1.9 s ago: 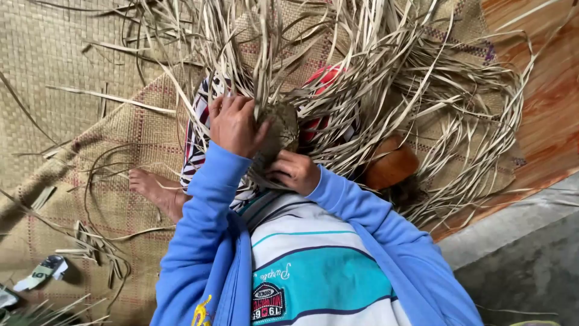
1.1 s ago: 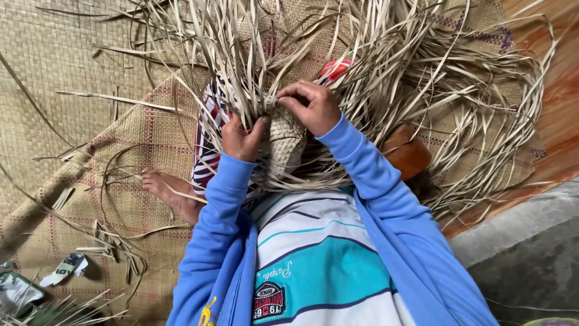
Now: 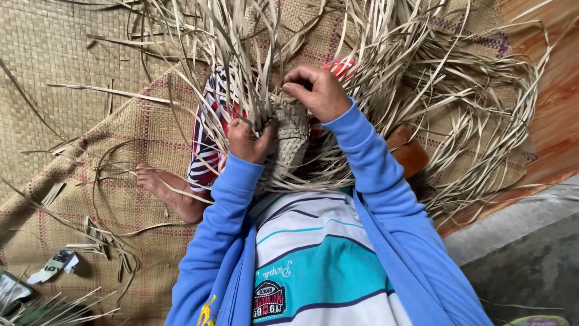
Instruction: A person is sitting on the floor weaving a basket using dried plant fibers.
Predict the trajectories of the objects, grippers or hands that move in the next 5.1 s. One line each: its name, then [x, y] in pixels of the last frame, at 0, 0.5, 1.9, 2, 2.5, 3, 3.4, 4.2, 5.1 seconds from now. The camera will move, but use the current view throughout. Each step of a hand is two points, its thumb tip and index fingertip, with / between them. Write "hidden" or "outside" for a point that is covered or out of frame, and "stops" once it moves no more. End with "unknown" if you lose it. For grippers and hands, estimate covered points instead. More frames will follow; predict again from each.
partly woven basket with long loose fibers: [286, 136] [289, 141] [292, 120] [294, 122] [293, 142] [296, 141] [295, 133] [299, 119] [289, 134]
left hand: [274, 122]/[268, 128] [278, 123]/[272, 124] [289, 99]/[279, 95] [290, 91]/[273, 102] [245, 142]/[245, 146] [292, 152]/[292, 163] [302, 143]/[296, 141] [292, 116]/[290, 118] [268, 147]/[271, 151]
right hand: [286, 88]/[284, 84] [291, 111]/[289, 108] outside [309, 8]/[315, 14] [303, 153]/[302, 148] [299, 150]/[299, 145] [295, 140]/[284, 133] outside [285, 163]/[275, 145]

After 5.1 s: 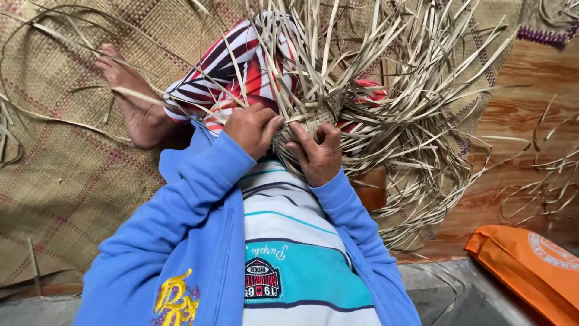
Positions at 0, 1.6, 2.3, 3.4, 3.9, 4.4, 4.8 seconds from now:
partly woven basket with long loose fibers: [308, 122] [309, 125] [305, 129] [304, 130] [306, 134] stops
left hand: [279, 119]/[274, 123] [282, 130]/[282, 129] [287, 131]/[290, 128] [290, 128]/[286, 132] [297, 126]/[296, 126] [296, 131]/[299, 130] [302, 129]/[302, 126]
right hand: [285, 145]/[291, 123] [548, 293]/[547, 275] [300, 139]/[294, 134] [301, 117]/[302, 113] [309, 133]/[305, 128] [313, 128]/[318, 129] [314, 125]/[316, 128]

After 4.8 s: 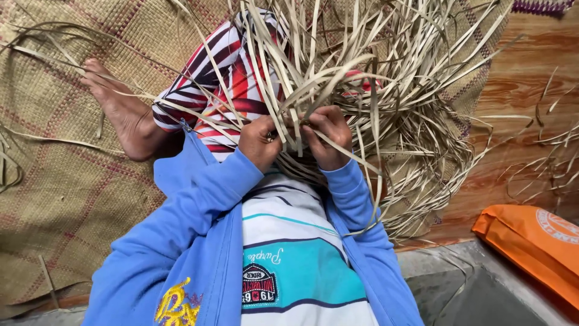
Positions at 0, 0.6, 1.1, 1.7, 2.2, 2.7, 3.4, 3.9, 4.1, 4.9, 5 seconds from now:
partly woven basket with long loose fibers: [294, 136] [296, 136] [296, 136] [296, 136] [297, 135] [303, 127] [296, 124] [296, 121] [300, 117] [292, 124] [289, 125]
left hand: [290, 127]/[290, 124] [294, 125]/[292, 129] [295, 130]/[289, 132] [295, 132]/[284, 135] [292, 120]/[286, 126] [288, 123]/[286, 114] [298, 122]/[289, 119] [304, 111]/[298, 106] [305, 108]/[298, 104] [263, 120]/[256, 120] [265, 126]/[246, 138]
right hand: [301, 123]/[303, 126] [300, 117]/[297, 118] [306, 114]/[303, 118] [301, 114]/[303, 115] [296, 148]/[307, 128] [485, 199]/[477, 176] [296, 120]/[297, 110] [291, 133]/[295, 130] [392, 205]/[390, 198] [281, 146]/[289, 106] [279, 148]/[284, 109]

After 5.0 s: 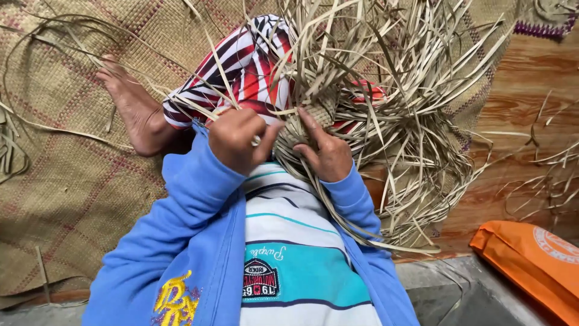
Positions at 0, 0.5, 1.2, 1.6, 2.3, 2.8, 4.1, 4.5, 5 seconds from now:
partly woven basket with long loose fibers: [302, 125] [303, 126] [302, 124] [302, 129] [300, 128] [299, 127] [296, 131] [272, 106] [292, 109]
left hand: [280, 125]/[261, 135] [197, 110]/[191, 110] [279, 131]/[274, 132] [286, 131]/[284, 136] [288, 137]/[291, 135] [285, 134]/[289, 132] [284, 133]/[287, 132] [259, 94]/[262, 80] [268, 93]/[269, 86]
right hand: [290, 148]/[297, 110] [294, 147]/[299, 110] [304, 146]/[310, 114] [306, 151]/[300, 129] [294, 137]/[293, 125] [293, 140]/[294, 137] [306, 130]/[291, 115] [275, 83]/[278, 76] [303, 98]/[301, 78]

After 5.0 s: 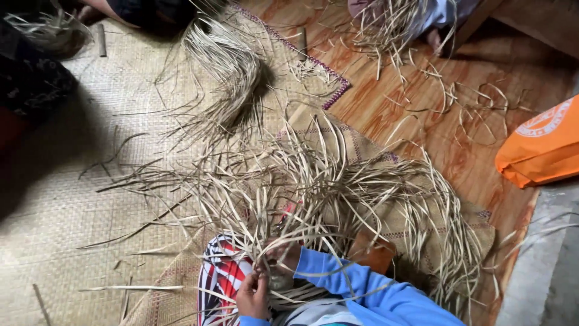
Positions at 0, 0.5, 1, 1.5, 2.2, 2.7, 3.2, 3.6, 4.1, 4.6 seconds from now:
partly woven basket with long loose fibers: [277, 272] [281, 279] [281, 277] [279, 278] [280, 278] [281, 273] [280, 271] [283, 267] [282, 247] [287, 251]
left hand: [263, 278]/[262, 273] [266, 279]/[268, 274] [262, 278]/[265, 278] [265, 277]/[262, 270] [260, 272]/[262, 271] [268, 267]/[269, 263] [267, 260]/[270, 255] [270, 261]/[269, 255] [281, 253]/[272, 241] [289, 245]/[282, 240]
right hand: [263, 265]/[253, 258] [275, 270]/[270, 267] [280, 270]/[278, 273] [270, 261]/[272, 260] [276, 267]/[271, 266] [267, 256]/[268, 252] [275, 259]/[280, 256] [289, 275]/[269, 252] [338, 241]/[337, 247] [384, 296]/[345, 259]

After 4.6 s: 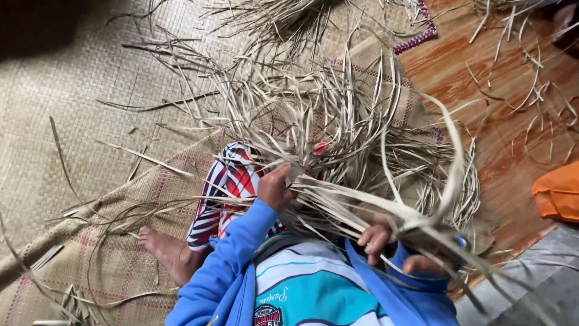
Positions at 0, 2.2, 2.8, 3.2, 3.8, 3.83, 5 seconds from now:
partly woven basket with long loose fibers: [304, 190] [298, 203] [302, 197] [303, 190] [301, 195] [301, 196] [290, 198]
right hand: [401, 267]/[371, 219] [385, 243]/[387, 236] [323, 234]/[326, 195] [389, 269]/[389, 248] [352, 195]/[353, 190] [338, 194]/[339, 186] [288, 210]/[280, 186]

